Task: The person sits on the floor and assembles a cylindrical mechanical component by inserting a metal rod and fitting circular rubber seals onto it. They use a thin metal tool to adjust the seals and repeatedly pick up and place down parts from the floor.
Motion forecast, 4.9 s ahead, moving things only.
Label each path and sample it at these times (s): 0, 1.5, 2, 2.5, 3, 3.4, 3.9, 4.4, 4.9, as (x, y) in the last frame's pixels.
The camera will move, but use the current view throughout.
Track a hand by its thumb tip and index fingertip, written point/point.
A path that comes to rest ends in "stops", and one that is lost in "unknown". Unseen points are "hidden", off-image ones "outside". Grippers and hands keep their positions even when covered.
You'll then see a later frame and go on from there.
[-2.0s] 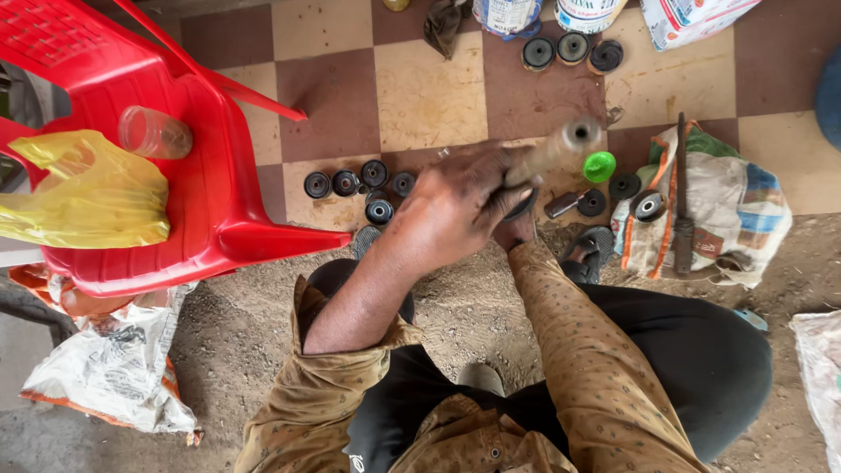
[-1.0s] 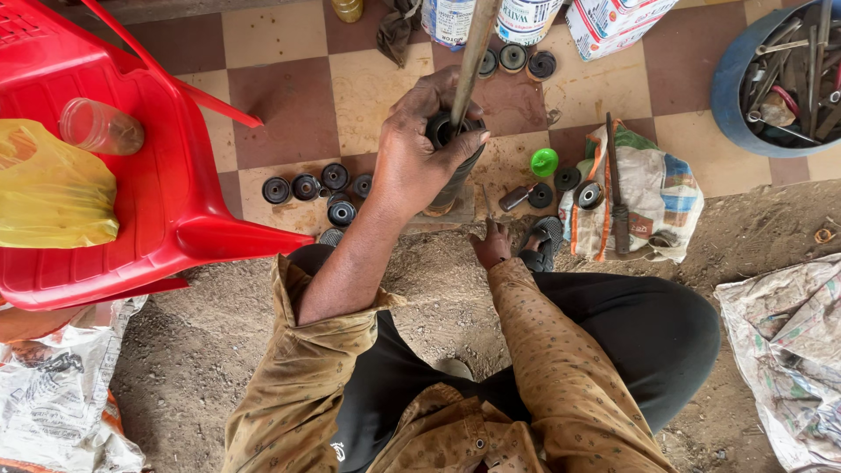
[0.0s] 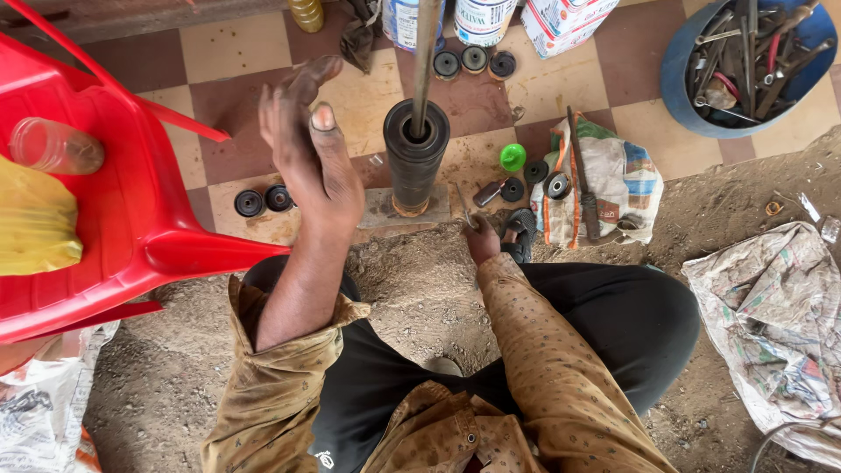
cylindrical pump assembly with metal shaft: (417, 138) (417, 138) (404, 129) (424, 134) (417, 151) (410, 166) (421, 149) (420, 144) (429, 138)
dark round cover plate: hidden hidden hidden hidden (479, 95) (507, 125) (500, 137) (468, 180) (468, 165)
black round seal with metal hub: (445, 63) (445, 63) (445, 63) (453, 41) (467, 121) (472, 127) stops
left hand: (347, 120)/(341, 80) (474, 246)/(431, 165) (449, 132)/(421, 50) (428, 94)/(404, 50) unknown
right hand: (456, 213)/(467, 197) (451, 229)/(458, 215) (477, 184)/(479, 178) (455, 35)/(458, 3) (481, 102)/(476, 90) (520, 126)/(510, 117) (494, 139)/(498, 130) (463, 172)/(466, 157) (459, 157)/(468, 151)

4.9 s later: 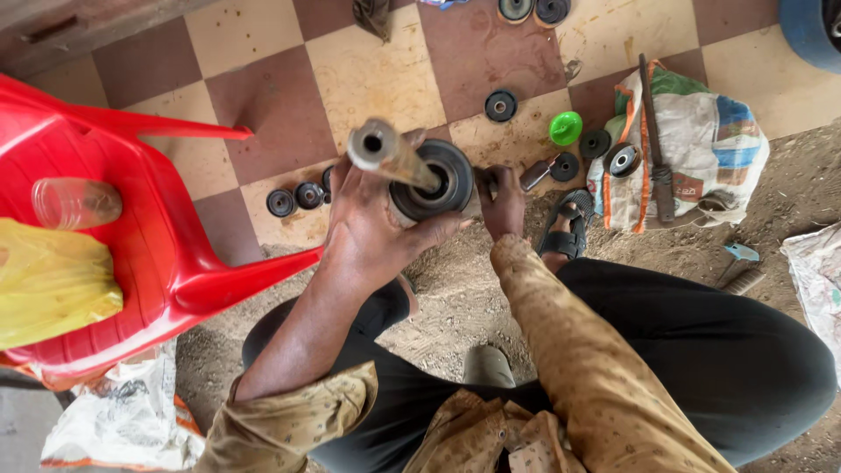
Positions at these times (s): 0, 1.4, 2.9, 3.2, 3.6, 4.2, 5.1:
cylindrical pump assembly with metal shaft: (431, 180) (419, 206) (410, 230) (405, 233) (398, 225) (399, 222) (404, 216)
dark round cover plate: (489, 185) (517, 164) (540, 282) (467, 281) (145, 396) (198, 354) (275, 379)
left hand: (457, 230)/(416, 142) (451, 247)/(401, 158) (440, 268)/(388, 185) (434, 273)/(377, 184) (424, 274)/(368, 184) (426, 271)/(369, 182) (432, 257)/(333, 162)
right hand: (477, 177)/(488, 166) (531, 176)/(531, 149) (571, 318)/(562, 267) (515, 337)/(522, 278) (296, 414)/(138, 471) (348, 369)/(203, 454) unknown

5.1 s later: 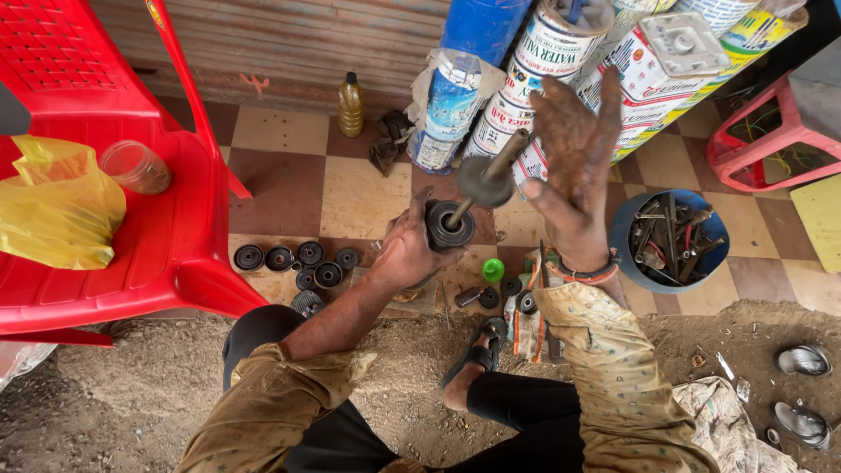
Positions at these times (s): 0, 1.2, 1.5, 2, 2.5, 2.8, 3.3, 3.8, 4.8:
cylindrical pump assembly with metal shaft: (449, 226) (461, 232) (471, 220) (481, 209) (474, 222) stops
dark round cover plate: (485, 181) (462, 225) (472, 217) (483, 209) (475, 220) stops
thin metal tool: hidden (466, 305) (466, 305) (466, 280) (494, 244) (524, 226) (523, 239) (519, 239) (478, 314)
left hand: (459, 255)/(423, 184) (463, 231)/(456, 215) (469, 224)/(465, 210) (482, 218)/(479, 202) (468, 226)/(464, 210) stops
right hand: (524, 185)/(617, 82) (537, 233)/(542, 224) (474, 297)/(478, 298) (464, 298)/(468, 299) (472, 264)/(468, 266) (497, 265)/(496, 272) (493, 277)/(492, 285) (485, 278)/(483, 285) (453, 319)/(451, 326)

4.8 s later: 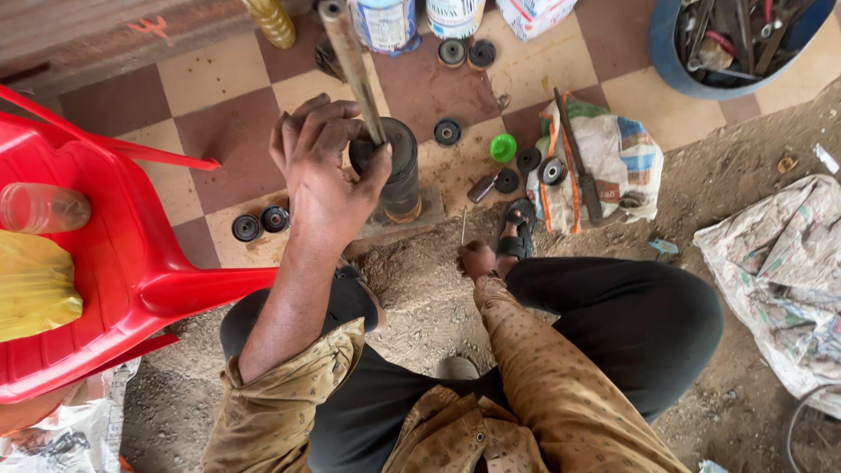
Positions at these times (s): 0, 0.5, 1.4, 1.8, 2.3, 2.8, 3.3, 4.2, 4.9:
cylindrical pump assembly with metal shaft: (385, 152) (392, 120) (391, 122) (384, 134) (388, 134) (388, 135) (386, 137) (385, 142) (373, 151)
dark round cover plate: (384, 147) (388, 121) (391, 121) (385, 133) (389, 134) (389, 135) (387, 136) (384, 139) (374, 143)
black round seal with metal hub: (447, 131) (447, 131) (429, 185) (446, 197) (439, 213) (447, 209) (445, 198) (472, 155) (425, 15)
thin metal tool: (464, 231) (444, 237) stops
left hand: (383, 151)/(364, 137) (382, 136)/(375, 116) (389, 132)/(383, 114) (383, 149)/(365, 117) (387, 151)/(369, 112) (385, 151)/(367, 117) (382, 151)/(365, 125) (381, 152)/(368, 137) (374, 149)/(360, 130)
right hand: (451, 234)/(452, 240) (448, 152)/(450, 141) (433, 180)/(434, 172) (456, 186)/(453, 187) (442, 197)/(446, 198) (450, 198)/(448, 204) (443, 201)/(455, 194) (467, 158)/(483, 139) (410, 92)/outside

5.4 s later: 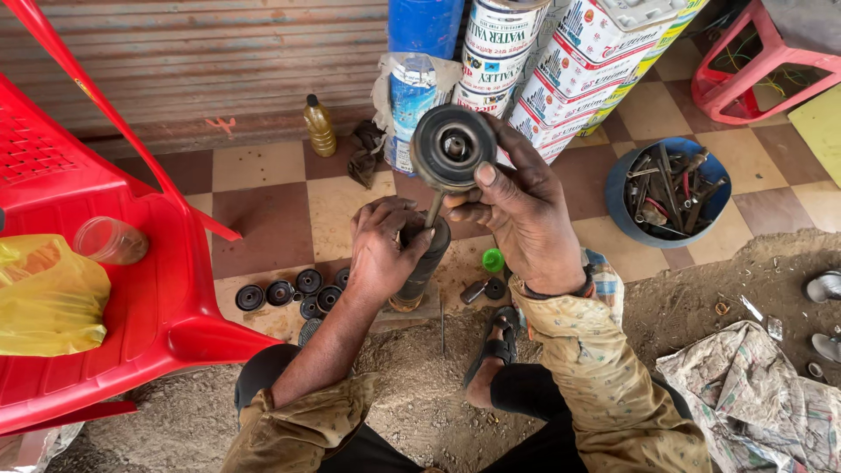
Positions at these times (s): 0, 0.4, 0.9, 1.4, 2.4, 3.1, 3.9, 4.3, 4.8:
cylindrical pump assembly with metal shaft: (424, 238) (428, 231) (426, 234) (428, 236) (419, 238) (421, 235) (440, 236) (444, 239) (432, 239)
black round seal with metal hub: (453, 146) (433, 219) (428, 227) (430, 231) (420, 231) (423, 231) (439, 232) (442, 235) (430, 235)
left hand: (427, 237)/(418, 223) (414, 248)/(392, 190) (431, 265)/(410, 201) (429, 272)/(402, 202) (423, 272)/(401, 215) (416, 245)/(409, 227) (435, 244)/(426, 227) (438, 243)/(431, 223) (429, 242)/(416, 222)
right hand: (488, 171)/(480, 119) (466, 207)/(451, 192) (454, 229)/(450, 214) (453, 250)/(465, 217) (419, 269)/(398, 223) (428, 270)/(458, 206) (484, 269)/(522, 201) (491, 272)/(534, 209) (498, 275)/(544, 213)

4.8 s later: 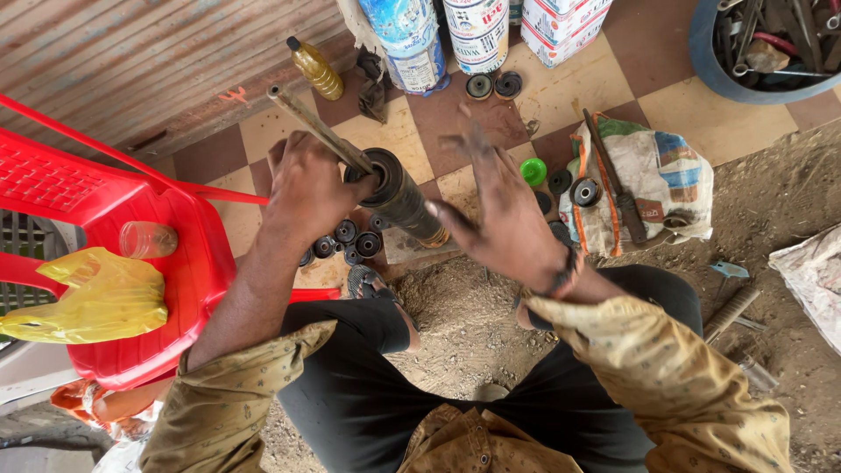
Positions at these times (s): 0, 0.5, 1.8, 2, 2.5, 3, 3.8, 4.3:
cylindrical pump assembly with metal shaft: (378, 180) (371, 178) (391, 201) (373, 209) (371, 176) stops
black round seal with metal hub: (374, 176) (368, 174) (354, 217) (353, 222) (365, 178) stops
round seal with olive center: (478, 87) (478, 87) (475, 177) (476, 181) stops
gray-blue round cover plate: hidden hidden (475, 176) (476, 181) (463, 215) (467, 218) (465, 227) (463, 231)
left hand: (374, 185)/(355, 165) (371, 187)/(361, 172) (349, 225)/(342, 198) (354, 231)/(348, 199) (368, 191)/(361, 166) stops
right hand: (431, 216)/(457, 125) (497, 352)/(476, 319) (477, 182)/(472, 175) (480, 186)/(475, 179) (468, 204)/(466, 202) (475, 214)/(474, 207) (466, 224)/(466, 224) (467, 221)/(468, 222)

